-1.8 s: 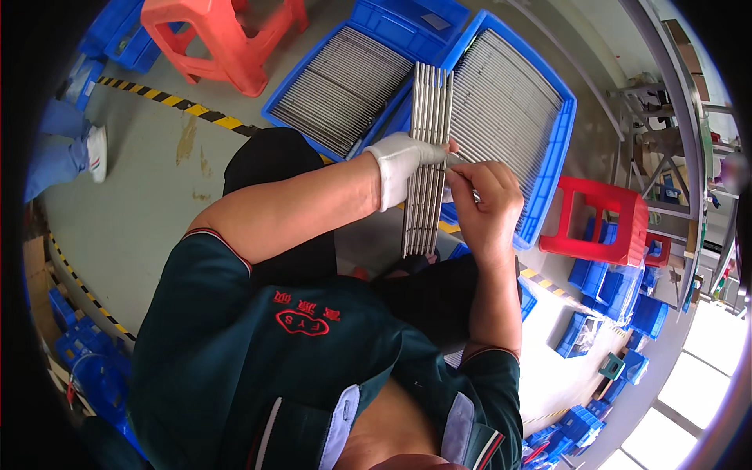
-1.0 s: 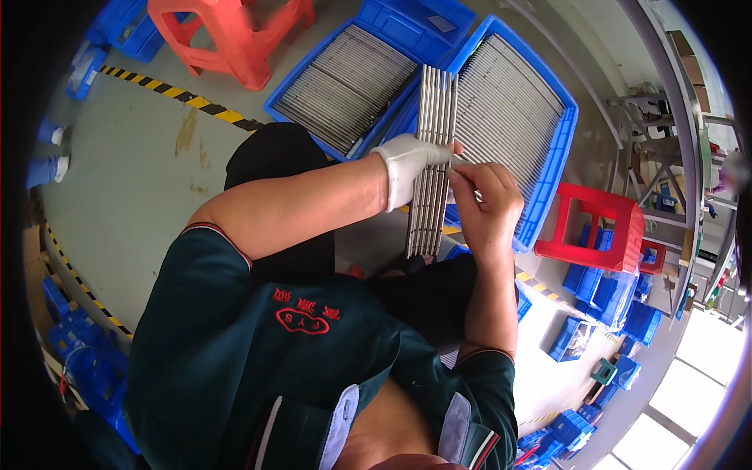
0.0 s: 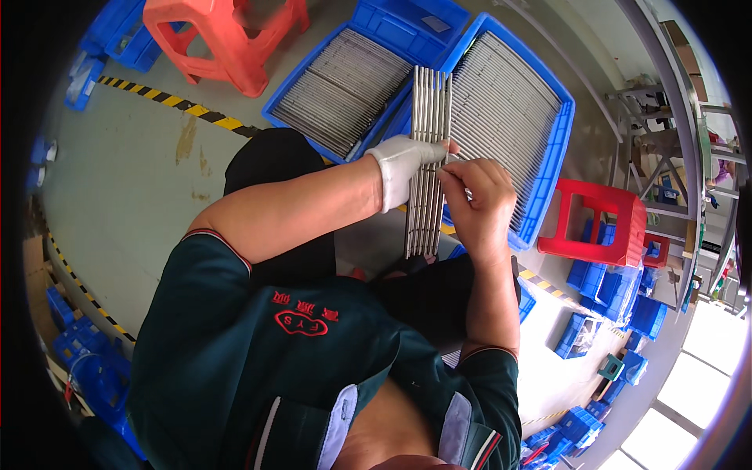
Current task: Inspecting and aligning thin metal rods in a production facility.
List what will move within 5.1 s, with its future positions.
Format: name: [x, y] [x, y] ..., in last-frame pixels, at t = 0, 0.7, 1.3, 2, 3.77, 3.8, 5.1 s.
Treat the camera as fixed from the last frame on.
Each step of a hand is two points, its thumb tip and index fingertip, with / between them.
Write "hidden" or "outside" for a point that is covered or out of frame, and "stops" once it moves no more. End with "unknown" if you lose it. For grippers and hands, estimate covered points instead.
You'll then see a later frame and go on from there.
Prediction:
bundle of thin metal rods: [428, 166] [428, 165] [426, 166] [427, 165] [427, 163] [427, 163] [422, 139]
left hand: [446, 145]/[453, 152] [446, 142]/[455, 150] [447, 144]/[457, 152] [447, 142]/[457, 151] [449, 144]/[458, 150] [449, 144]/[458, 150] [440, 110]/[449, 115]
right hand: [446, 173]/[451, 171] [446, 175]/[450, 171] [442, 177]/[446, 171] [442, 171]/[448, 169] [433, 172]/[440, 168] [433, 172]/[439, 168] [425, 184]/[428, 180]

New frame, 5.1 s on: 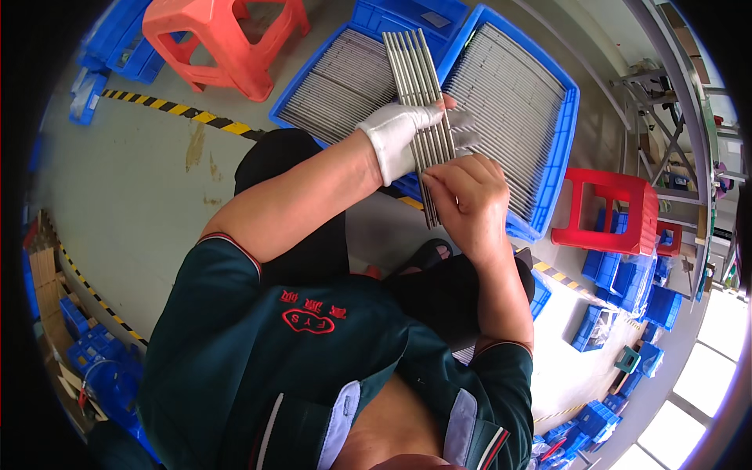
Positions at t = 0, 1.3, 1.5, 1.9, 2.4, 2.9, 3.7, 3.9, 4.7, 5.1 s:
left hand: [444, 103]/[453, 107] [442, 103]/[452, 107] [442, 105]/[451, 107] [441, 104]/[449, 106] [439, 106]/[448, 108] [440, 109]/[446, 108] [438, 111]/[444, 112] [438, 112]/[444, 115] [435, 104]/[441, 106] [438, 118]/[443, 112]
right hand: [433, 176]/[436, 172] [450, 174]/[452, 170] [448, 172]/[450, 168] [455, 170]/[459, 167] [460, 171]/[464, 169] [447, 175]/[453, 173] [452, 175]/[456, 173] [450, 180]/[451, 176] [465, 169]/[467, 166] [454, 173]/[458, 170]

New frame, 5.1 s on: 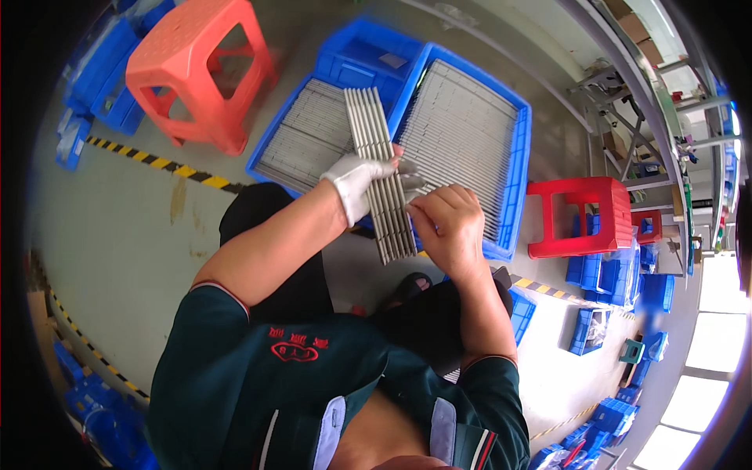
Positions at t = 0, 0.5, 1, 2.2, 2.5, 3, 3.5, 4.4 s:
bundle of thin metal rods: [382, 177] [372, 172] [470, 94] [459, 97] hidden hidden hidden hidden
small thin metal pick tool: [405, 206] [420, 271] [442, 298] [454, 300] [446, 300] [435, 276] [431, 277] [437, 254]
left hand: [396, 159]/[401, 153] [392, 147]/[392, 152] [472, 105]/[457, 100] [466, 116]/[467, 92] [478, 117]/[481, 100] [458, 99]/[455, 81] [443, 71]/[425, 55] [307, 70]/[305, 53]
right hand: [415, 208]/[418, 205] [428, 275]/[434, 270] [445, 303]/[453, 298] [454, 305]/[466, 294] [451, 305]/[462, 295] [440, 281]/[447, 276] [437, 283]/[444, 277] [442, 260]/[446, 256]

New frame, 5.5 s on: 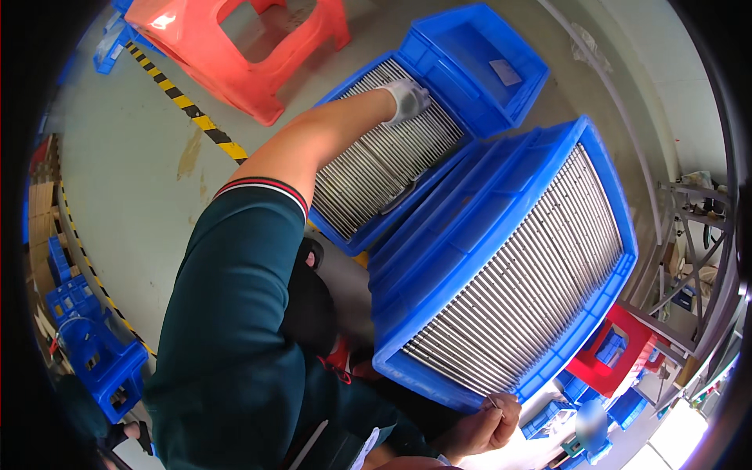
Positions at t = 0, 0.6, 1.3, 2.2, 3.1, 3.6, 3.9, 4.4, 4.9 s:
bundle of thin metal rods: hidden [420, 101] [412, 105] [309, 113] [365, 426] [375, 431] [401, 433] [394, 416] [394, 415]
small thin metal pick tool: [484, 401] [481, 399] [476, 397] [465, 401] [407, 404] [434, 417] [486, 418] [480, 364] [477, 357]
left hand: [407, 108]/[417, 101] [429, 101]/[425, 102] [414, 109]/[412, 108] [316, 104]/[353, 67] [374, 438]/[400, 427] [380, 446]/[401, 432] [413, 452]/[430, 440] [399, 436]/[422, 421] [401, 433]/[419, 423]
right hand: [494, 408]/[491, 404] [482, 405]/[482, 402] [475, 401]/[477, 399] [465, 406]/[463, 414] [421, 411]/[413, 400] [447, 425]/[435, 416] [499, 427]/[489, 420] [497, 377]/[484, 360] [488, 368]/[481, 351]

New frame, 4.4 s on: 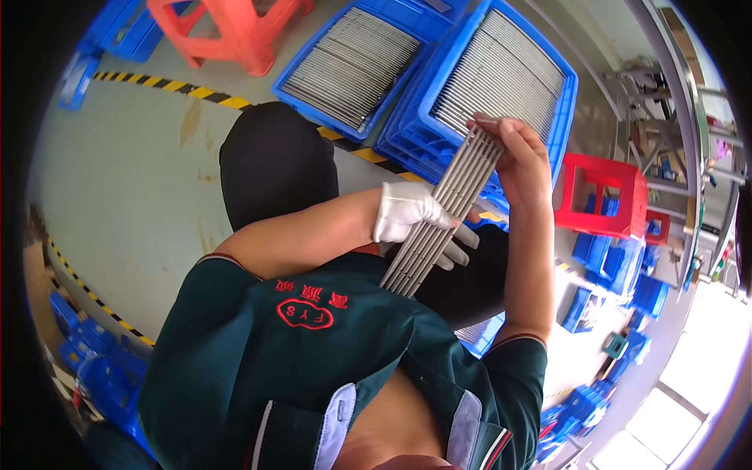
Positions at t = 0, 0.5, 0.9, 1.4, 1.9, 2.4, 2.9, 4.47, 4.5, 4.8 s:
bundle of thin metal rods: [447, 211] [446, 204] [458, 200] [462, 198] [464, 185] [458, 188] [460, 183] [461, 159] stops
small thin metal pick tool: [489, 120] [484, 120] [488, 108] [497, 115] [516, 120] [506, 122] [511, 121] [487, 147] stops
left hand: [461, 220]/[473, 223] [461, 213]/[471, 219] [472, 208]/[482, 214] [478, 208]/[484, 215] [479, 196]/[485, 200] [478, 196]/[481, 200] [478, 190]/[483, 195] [476, 169]/[481, 162] stops
right hand: [506, 123]/[490, 118] [496, 122]/[485, 119] [500, 110]/[491, 108] [504, 120]/[499, 117] [523, 121]/[518, 120] [512, 122]/[508, 122] [517, 122]/[513, 122] [497, 150]/[499, 149] stops

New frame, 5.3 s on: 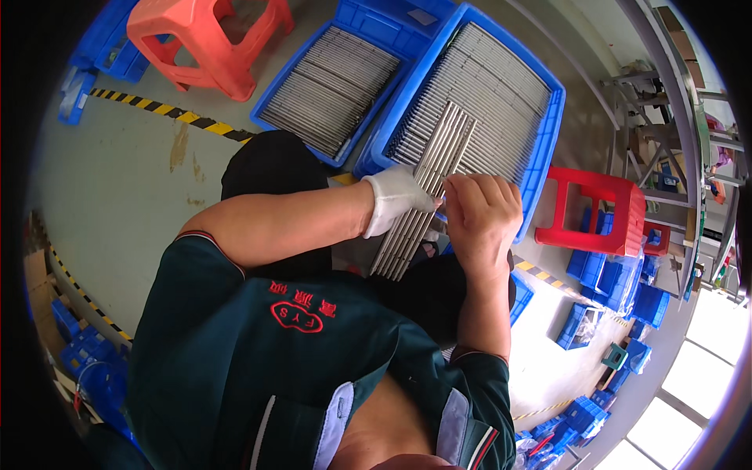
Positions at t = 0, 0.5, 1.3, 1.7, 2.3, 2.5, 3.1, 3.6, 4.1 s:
small thin metal pick tool: [452, 180] [451, 180] [450, 179] [449, 174] [445, 173] [444, 172] [444, 177] [433, 176] [437, 174]
left hand: [441, 204]/[438, 192] [446, 205]/[453, 195] [446, 202]/[452, 192] [447, 203]/[456, 192] [445, 204]/[459, 197] [442, 202]/[454, 194] stops

